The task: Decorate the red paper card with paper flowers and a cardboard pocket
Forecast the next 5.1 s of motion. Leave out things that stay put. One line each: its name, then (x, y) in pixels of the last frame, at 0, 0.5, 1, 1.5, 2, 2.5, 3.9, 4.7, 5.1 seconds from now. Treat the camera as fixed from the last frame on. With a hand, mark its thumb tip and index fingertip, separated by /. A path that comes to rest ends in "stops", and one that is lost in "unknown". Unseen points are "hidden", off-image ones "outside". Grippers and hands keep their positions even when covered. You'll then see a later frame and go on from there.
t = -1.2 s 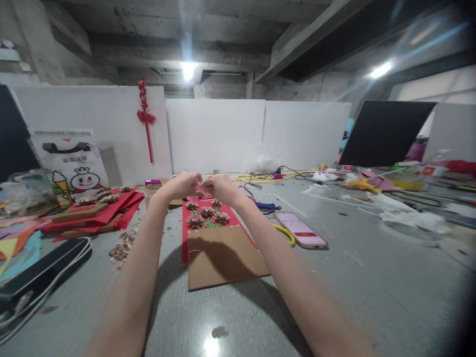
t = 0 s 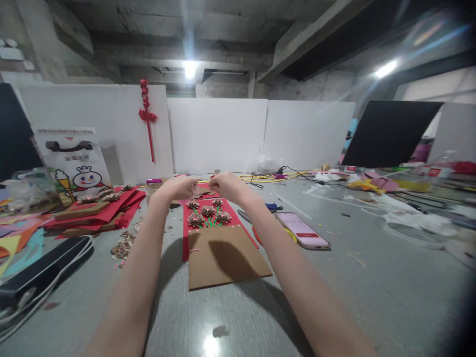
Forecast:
bag of pink clay: (192, 197) (191, 200) (189, 201) (186, 202) (174, 208) (167, 214) (177, 228) stops
left hand: (189, 192)/(193, 194) (185, 197)/(188, 199) (183, 198)/(188, 199) (184, 198)/(188, 200) (180, 205)/(181, 205) (172, 212)/(173, 211) (176, 214)/(173, 213) (213, 177)/(217, 169) (215, 173)/(218, 168)
right hand: (214, 187)/(211, 194) (214, 194)/(214, 195) (215, 190)/(214, 196) (212, 191)/(214, 195) (212, 190)/(214, 193) (211, 190)/(211, 193) (211, 187)/(213, 192) (210, 171)/(205, 174) (211, 171)/(205, 172)

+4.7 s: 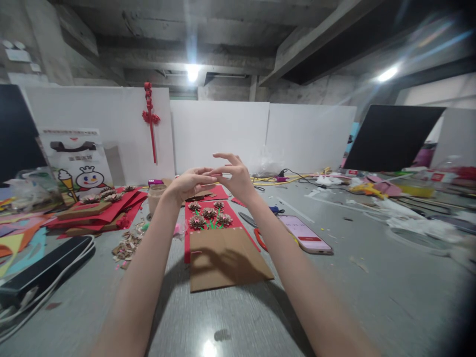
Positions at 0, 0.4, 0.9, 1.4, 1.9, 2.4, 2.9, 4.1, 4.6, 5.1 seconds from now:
left hand: (215, 179)/(220, 171) (217, 176)/(221, 171) (223, 185)/(221, 182) (248, 244)/(249, 239) (253, 249)/(253, 234) (255, 252)/(248, 232) (254, 252)/(245, 233) (254, 252)/(238, 227) (254, 254)/(239, 231) (251, 254)/(250, 237)
right hand: (213, 173)/(208, 176) (214, 174)/(208, 174) (231, 171)/(229, 150) (248, 212)/(245, 207) (257, 224)/(252, 225) (256, 225)/(252, 227) (260, 233)/(257, 247) (262, 235)/(256, 246) (259, 237)/(255, 251) (258, 237)/(253, 251)

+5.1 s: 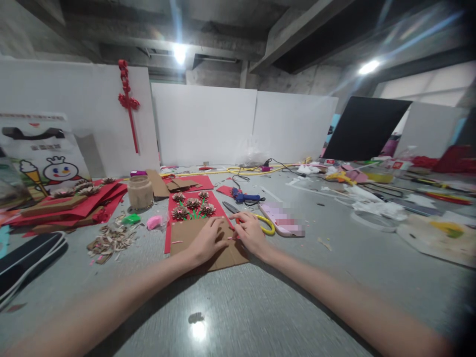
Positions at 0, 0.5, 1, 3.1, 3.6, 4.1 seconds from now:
left hand: (230, 241)/(229, 225) (227, 243)/(232, 248) (219, 242)/(224, 237) (176, 193)/(175, 195) (174, 192)/(174, 190) (174, 187)/(175, 186)

